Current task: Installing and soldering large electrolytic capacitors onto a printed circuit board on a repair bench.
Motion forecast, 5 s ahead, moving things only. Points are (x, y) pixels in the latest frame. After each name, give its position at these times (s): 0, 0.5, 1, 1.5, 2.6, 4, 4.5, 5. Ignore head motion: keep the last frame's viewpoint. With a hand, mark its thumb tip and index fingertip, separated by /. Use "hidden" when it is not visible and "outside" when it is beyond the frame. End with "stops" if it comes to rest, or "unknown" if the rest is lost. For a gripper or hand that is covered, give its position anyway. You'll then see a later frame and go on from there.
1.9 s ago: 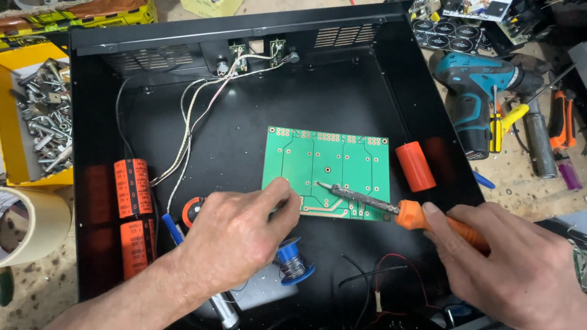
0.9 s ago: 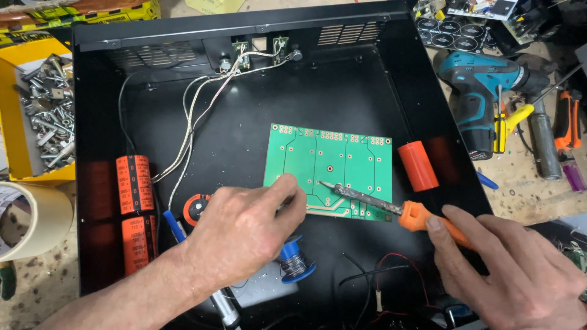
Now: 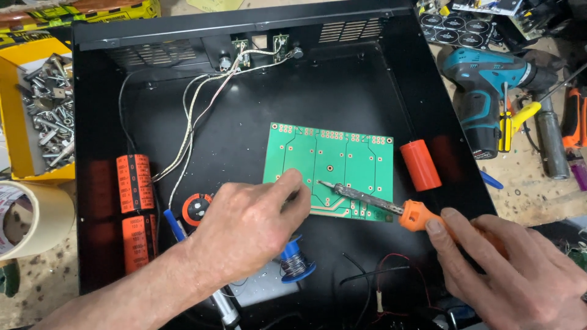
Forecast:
orange-handled soldering iron: (414, 215) (413, 218) (412, 218) (412, 218) (412, 218) (414, 222) (424, 218) (439, 199)
thin solder wire: (240, 283) (240, 283) (241, 281) (242, 281) hidden (218, 244) stops
left hand: (279, 190)/(290, 200) (280, 190)/(292, 198) (283, 188)/(294, 196) (284, 188)/(294, 195) (278, 225)/(302, 221) (311, 238)/(303, 225) (310, 240)/(303, 227) (312, 238)/(299, 233)
right hand: (448, 253)/(430, 226) (440, 247)/(432, 228) (437, 248)/(428, 227) (439, 252)/(427, 229) (440, 253)/(430, 228) (446, 251)/(430, 228) (450, 250)/(446, 229) (465, 218)/(464, 205)

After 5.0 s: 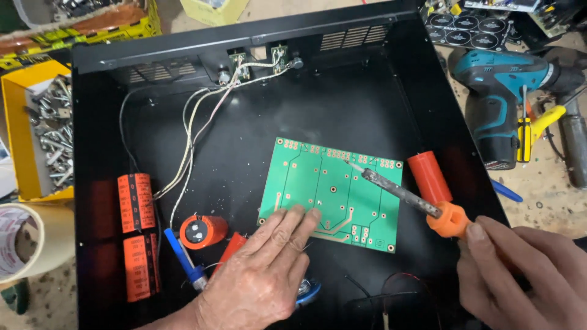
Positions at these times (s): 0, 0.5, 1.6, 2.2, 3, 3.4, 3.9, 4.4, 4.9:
orange-handled soldering iron: (445, 218) (446, 220) (451, 209) (415, 226) (409, 231) stops
thin solder wire: (214, 265) (214, 265) (214, 265) (263, 315) (254, 310) (251, 309) (252, 306) (253, 304) (252, 301)
left hand: (309, 259)/(297, 252) (303, 262)/(290, 270) (243, 217)/(288, 198) (270, 223)/(279, 219) (248, 226)/(274, 230) (250, 219)/(274, 225) (253, 216)/(274, 224) (254, 212)/(273, 223) (255, 213)/(277, 220)
right hand: (474, 240)/(471, 227) (473, 250)/(470, 231) (482, 231)/(480, 204) (438, 241)/(430, 216) (434, 244)/(425, 225) (430, 259)/(422, 233) (429, 240)/(423, 226) (431, 244)/(425, 228) (432, 250)/(423, 230)

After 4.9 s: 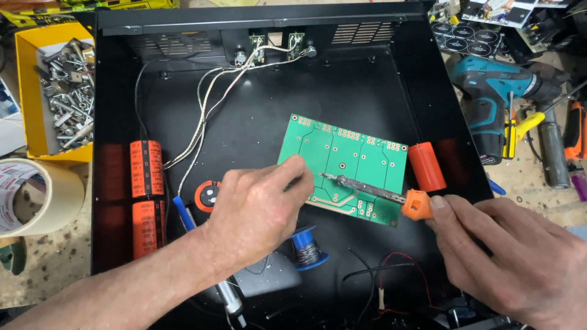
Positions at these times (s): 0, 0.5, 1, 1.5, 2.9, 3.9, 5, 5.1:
thin solder wire: (264, 268) (263, 267) (265, 267) (263, 267) (264, 268) (215, 230) hidden hidden
left hand: (274, 182)/(296, 189) (281, 185)/(304, 179) (274, 180)/(300, 180) (280, 179)/(300, 180) (285, 179)/(301, 178) (293, 211)/(315, 206) (312, 225)/(304, 231) (316, 227)/(306, 231)
right hand: (438, 220)/(433, 199) (440, 220)/(435, 199) (440, 221)/(435, 200) (438, 225)/(432, 201) (441, 227)/(433, 203) (446, 226)/(439, 204) stops

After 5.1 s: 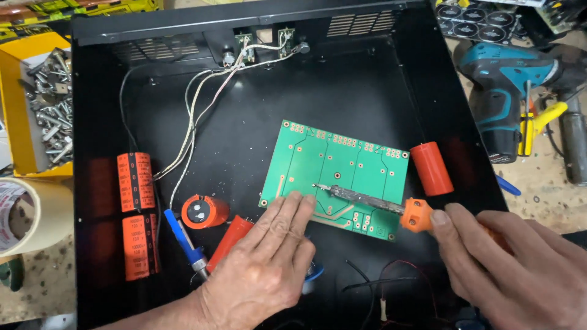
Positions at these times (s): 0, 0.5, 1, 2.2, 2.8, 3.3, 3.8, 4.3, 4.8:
orange-handled soldering iron: (415, 215) (414, 213) (460, 201) (408, 174) (395, 159) (391, 148) (398, 118) (428, 121) (436, 243)
green printed circuit board: (337, 178) (336, 175) (338, 176) (337, 177) (328, 165) (327, 174) (339, 168) (353, 171) (357, 179)
thin solder wire: hidden hidden hidden (249, 314) (249, 314) (249, 314) (252, 326) outside (256, 329)
left hand: (303, 245)/(295, 246) (310, 240)/(297, 240) (311, 242)/(299, 243) (311, 248)/(303, 267) (244, 204)/(262, 191) (228, 192)/(252, 180) (260, 227)/(291, 208) (273, 222)/(305, 205) (289, 210)/(297, 199)
right hand: (447, 241)/(437, 215) (449, 250)/(435, 217) (495, 220)/(486, 222) (412, 200)/(421, 176) (393, 189)/(407, 178) (389, 185)/(398, 164) (404, 164)/(412, 156) (422, 157)/(436, 152) (458, 256)/(454, 224)

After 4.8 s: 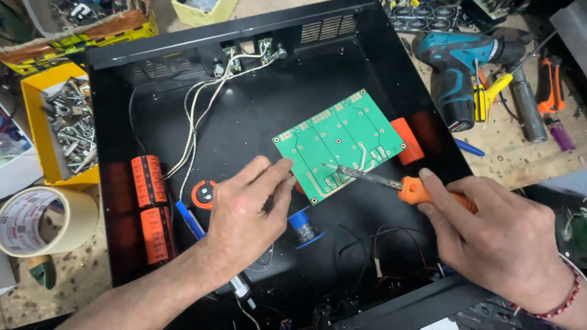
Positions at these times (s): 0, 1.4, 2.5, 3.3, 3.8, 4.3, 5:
orange-handled soldering iron: (411, 190) (399, 188) stops
thin solder wire: (271, 258) (273, 249) (266, 250) (305, 168) (309, 169) (273, 250) (271, 250)
left hand: (287, 176)/(292, 164) (288, 175)/(296, 168) (293, 171)/(301, 164) (282, 180)/(295, 180) (286, 176)/(304, 169) (286, 175)/(303, 164) (269, 180)/(298, 172)
right hand: (431, 199)/(421, 170) (417, 198)/(411, 178) (413, 201)/(412, 184) (415, 201)/(411, 186) stops

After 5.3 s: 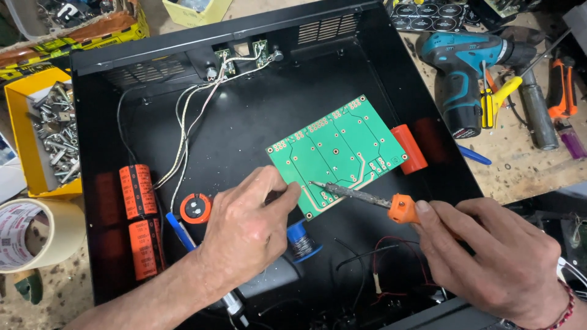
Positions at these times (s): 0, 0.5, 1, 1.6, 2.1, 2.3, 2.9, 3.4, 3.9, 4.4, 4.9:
orange-handled soldering iron: (402, 208) (402, 209) (401, 209) (400, 207) (402, 207) (402, 206) (404, 208) (404, 208) (405, 210) (406, 211) (424, 202)
thin solder wire: (264, 271) (264, 272) (269, 272) hidden hidden hidden (230, 245) stops
left hand: (263, 197)/(295, 189) (265, 197)/(294, 191) (269, 201)/(290, 199) (282, 215)/(298, 215) (306, 226)/(305, 227) (303, 233)/(303, 233) (299, 234)/(299, 239) (301, 231)/(300, 236) (299, 227)/(299, 236) (300, 227)/(301, 232) (299, 232)/(301, 234)
right hand: (418, 217)/(418, 205) (419, 220)/(418, 206) (418, 221)/(417, 206) (420, 221)/(416, 206) (421, 225)/(420, 208) (425, 233)/(423, 209) (427, 233)/(424, 227) (423, 233)/(418, 225) (420, 235)/(422, 225) (425, 237)/(421, 222) (435, 220)/(446, 202)

